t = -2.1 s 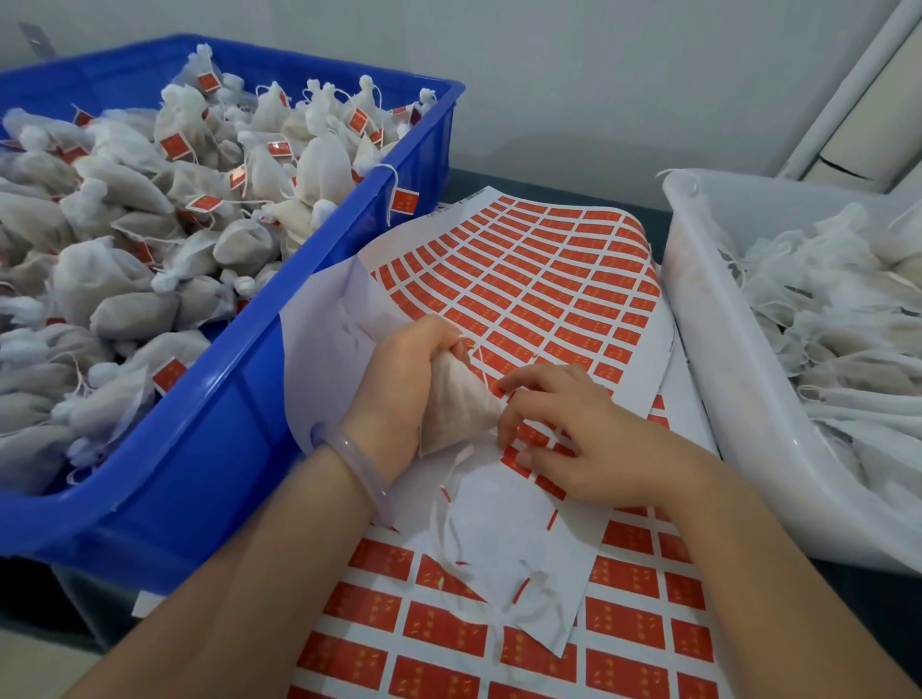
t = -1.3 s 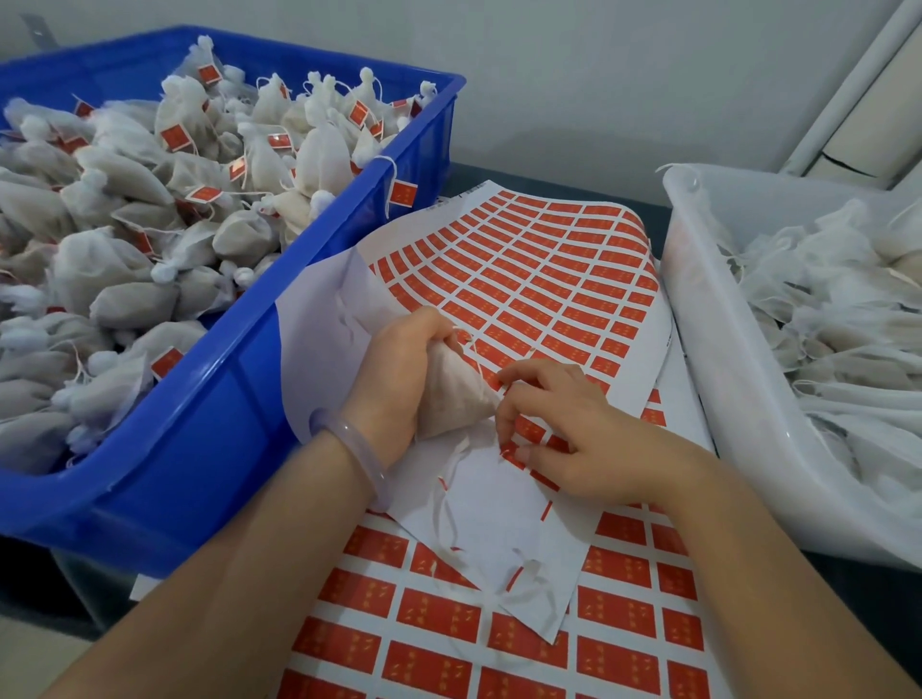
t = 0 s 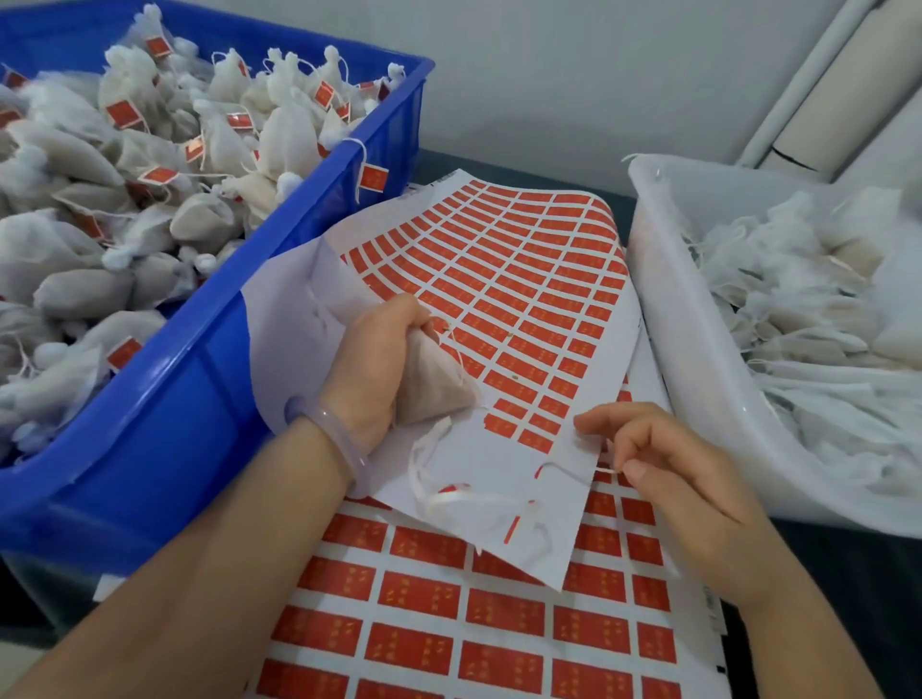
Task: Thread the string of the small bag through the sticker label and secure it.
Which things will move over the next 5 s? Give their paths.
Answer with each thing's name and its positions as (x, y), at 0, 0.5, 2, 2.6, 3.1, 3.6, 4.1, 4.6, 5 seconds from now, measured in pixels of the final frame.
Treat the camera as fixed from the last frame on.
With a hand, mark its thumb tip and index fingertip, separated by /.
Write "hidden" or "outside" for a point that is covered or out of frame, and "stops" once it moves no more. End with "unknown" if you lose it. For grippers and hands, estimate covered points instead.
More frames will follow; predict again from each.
right hand: (621, 461)/(606, 475) (589, 434)/(594, 443) (554, 474)/(556, 407) (493, 433)/(474, 427) (488, 435)/(486, 426) (486, 432)/(475, 424) (484, 435)/(473, 426) (482, 437)/(467, 425) (486, 437)/(475, 421)

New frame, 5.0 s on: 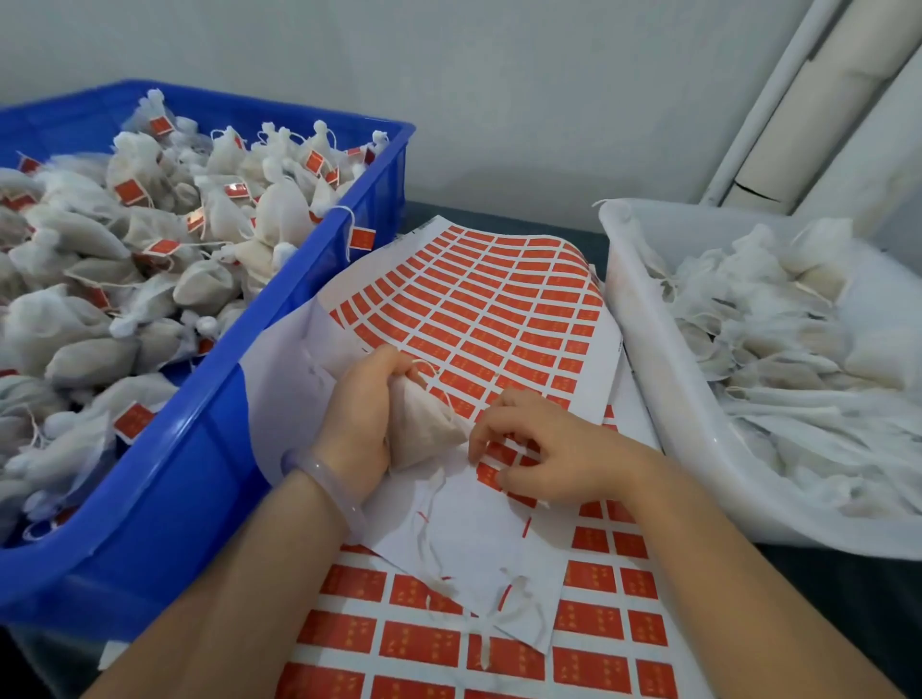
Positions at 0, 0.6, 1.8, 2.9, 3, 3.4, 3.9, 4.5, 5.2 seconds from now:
right hand: (479, 478)/(467, 463) (516, 472)/(497, 456) (481, 467)/(460, 464) (479, 475)/(463, 475) (479, 477)/(465, 476) (480, 481)/(463, 479) (482, 488)/(464, 483) stops

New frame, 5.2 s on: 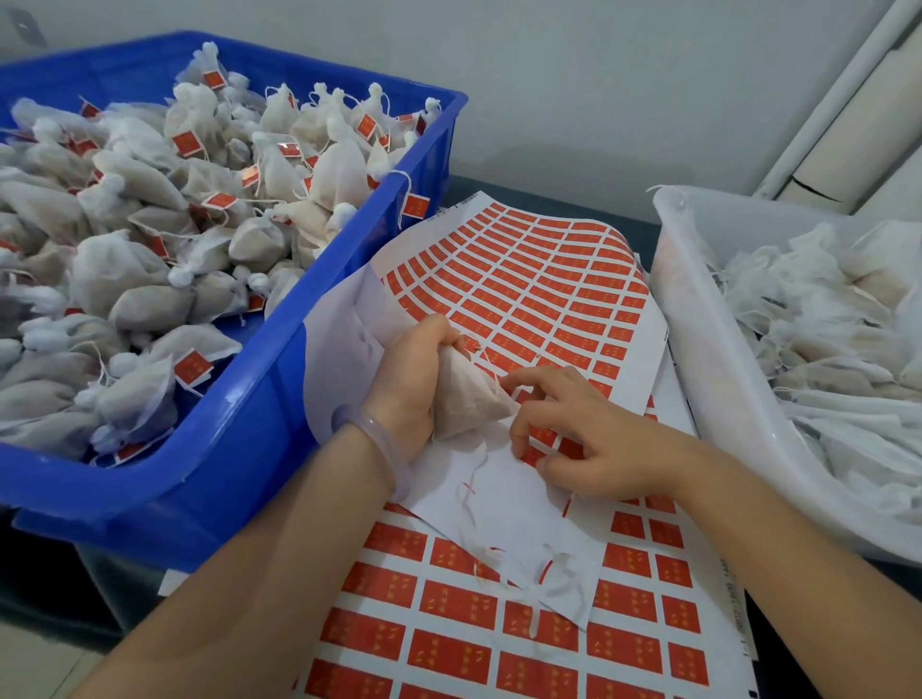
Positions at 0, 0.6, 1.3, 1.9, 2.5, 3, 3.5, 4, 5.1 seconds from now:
small white drawstring bag: (468, 395) (468, 394) (468, 393) (468, 395) (488, 400) (508, 400) (530, 401) (519, 406) (522, 404)
red sticker label: hidden hidden hidden (564, 472) (650, 379) (574, 309) (635, 316) (583, 330) (537, 371)
left hand: (463, 324)/(467, 318) (460, 322)/(463, 316) (463, 324)/(466, 317) (464, 321)/(470, 318) (511, 320)/(517, 323) (554, 355)/(560, 334) (543, 348)/(550, 336) (514, 341)/(542, 337) (517, 354)/(529, 352)
right hand: (522, 466)/(509, 462) (531, 472)/(511, 464) (540, 461)/(487, 442) (556, 464)/(553, 452) (644, 358)/(647, 368) (583, 299)/(587, 306) (643, 298)/(629, 310) (592, 332)/(580, 330) (539, 364)/(544, 365)

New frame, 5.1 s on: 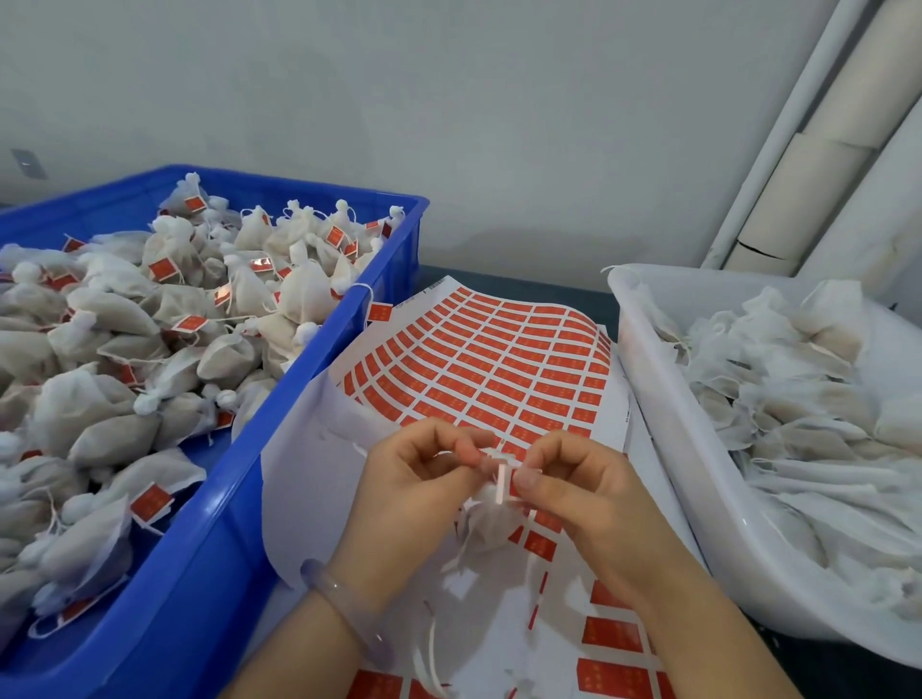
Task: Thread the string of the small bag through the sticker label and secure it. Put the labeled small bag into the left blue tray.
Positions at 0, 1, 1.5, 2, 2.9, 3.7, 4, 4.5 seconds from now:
small white drawstring bag: (490, 517) (514, 556) (515, 559) (506, 554) (500, 550) (513, 486) (426, 284) (304, 289)
red sticker label: (503, 480) (505, 464) (501, 468) (526, 451) (509, 444) (530, 374) (390, 133) (311, 312)
left hand: (485, 457)/(493, 460) (507, 472)/(531, 433) (513, 477)/(534, 434) (521, 459)/(501, 406) (505, 461)/(501, 426) (542, 473)/(544, 435) (527, 465)/(524, 426) (450, 410)/(461, 388)
right hand: (501, 477)/(506, 477) (521, 465)/(515, 449) (501, 459)/(512, 450) (527, 453)/(538, 425) (515, 460)/(522, 445) (544, 364)/(532, 348) (393, 112)/(387, 95) (440, 286)/(419, 309)

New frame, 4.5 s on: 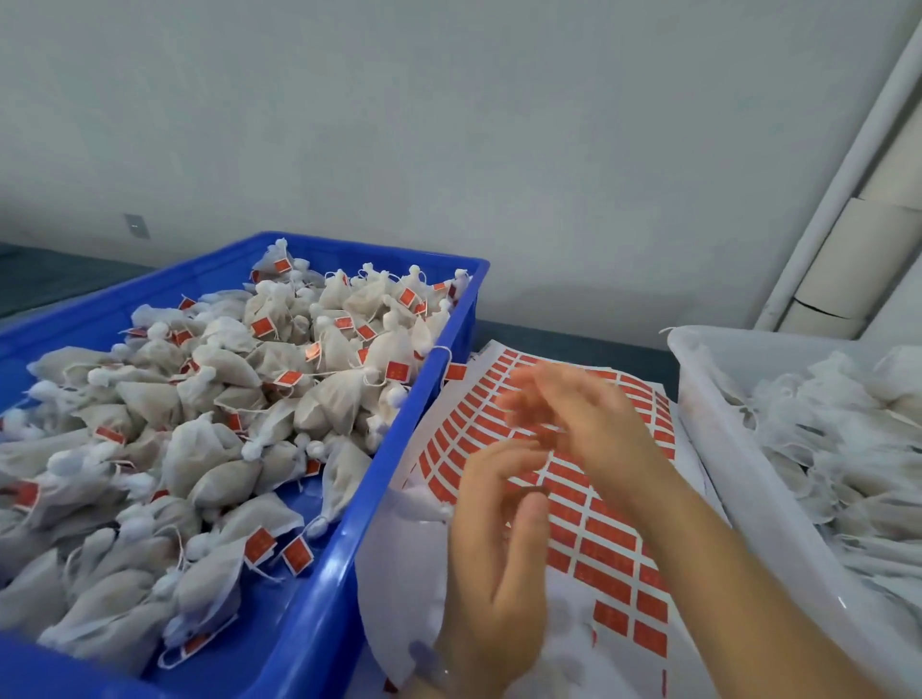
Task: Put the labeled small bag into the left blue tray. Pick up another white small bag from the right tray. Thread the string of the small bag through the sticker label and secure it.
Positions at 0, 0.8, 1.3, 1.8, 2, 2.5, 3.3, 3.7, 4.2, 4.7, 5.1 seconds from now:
partly peeled sheet of red stickers: (545, 512) (574, 527) (576, 554) (560, 567) (548, 538) (537, 519) stops
small white drawstring bag: hidden hidden hidden hidden hidden outside (671, 533) (592, 536) (563, 529) (591, 540) (609, 548)
left hand: (550, 478)/(554, 456) (566, 555)/(578, 532) (460, 626)/(532, 568) (708, 642)/(687, 558) (680, 687)/(611, 538) (675, 677)/(609, 529) (766, 532)/(710, 466) (615, 488)/(618, 493) (602, 498)/(614, 511) (616, 534)/(630, 516) (574, 501)/(590, 518)
right hand: (530, 359)/(505, 377) (551, 626)/(529, 554) (606, 647)/(573, 608) (725, 511)/(683, 463) (819, 483)/(806, 470) (897, 538)/(872, 539) (658, 429)/(662, 437) (610, 459)/(607, 464) (673, 453)/(656, 464) (628, 494)/(600, 475) (616, 503)/(605, 498)

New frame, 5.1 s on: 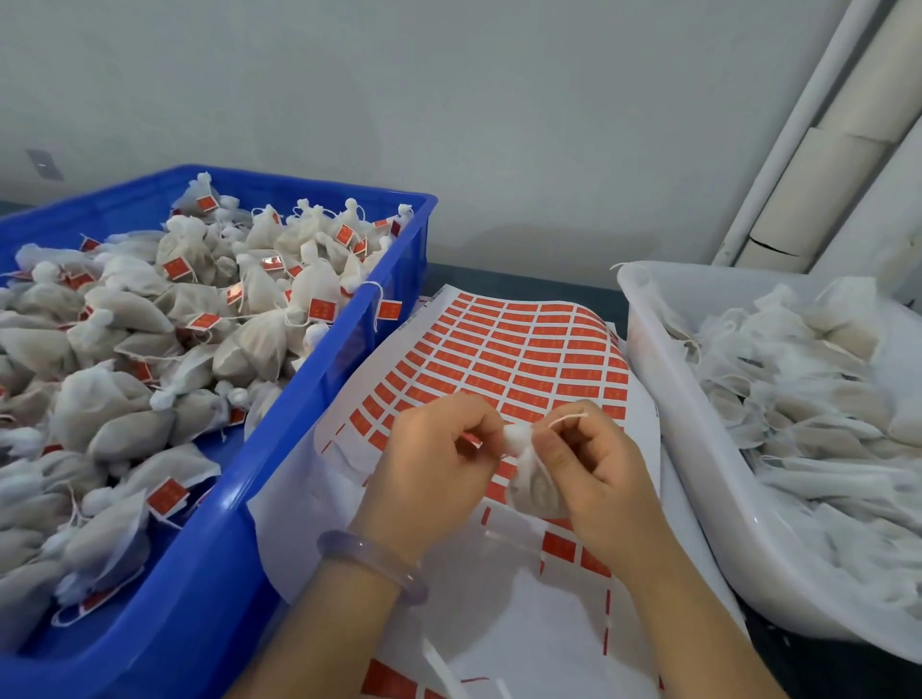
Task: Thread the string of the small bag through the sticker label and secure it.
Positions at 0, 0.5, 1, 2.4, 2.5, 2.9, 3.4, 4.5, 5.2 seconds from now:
small white drawstring bag: (534, 478) (497, 487) (544, 515) (515, 490) (516, 494) (511, 488) (503, 491) (505, 502) (514, 509)
left hand: (504, 436)/(514, 450) (526, 408)/(526, 447) (541, 454)/(549, 468) (512, 427)/(522, 414) (515, 427)/(526, 412) (495, 425)/(527, 437) (489, 428)/(505, 416) (503, 417)/(515, 436) (527, 444)/(528, 433)
right hand: (541, 433)/(533, 430) (484, 463)/(477, 457) (532, 436)/(518, 440) (517, 447)/(521, 449) (513, 448)/(520, 449) (513, 441)/(519, 438) (499, 453)/(505, 430) (514, 447)/(520, 441) (529, 431)/(522, 430)

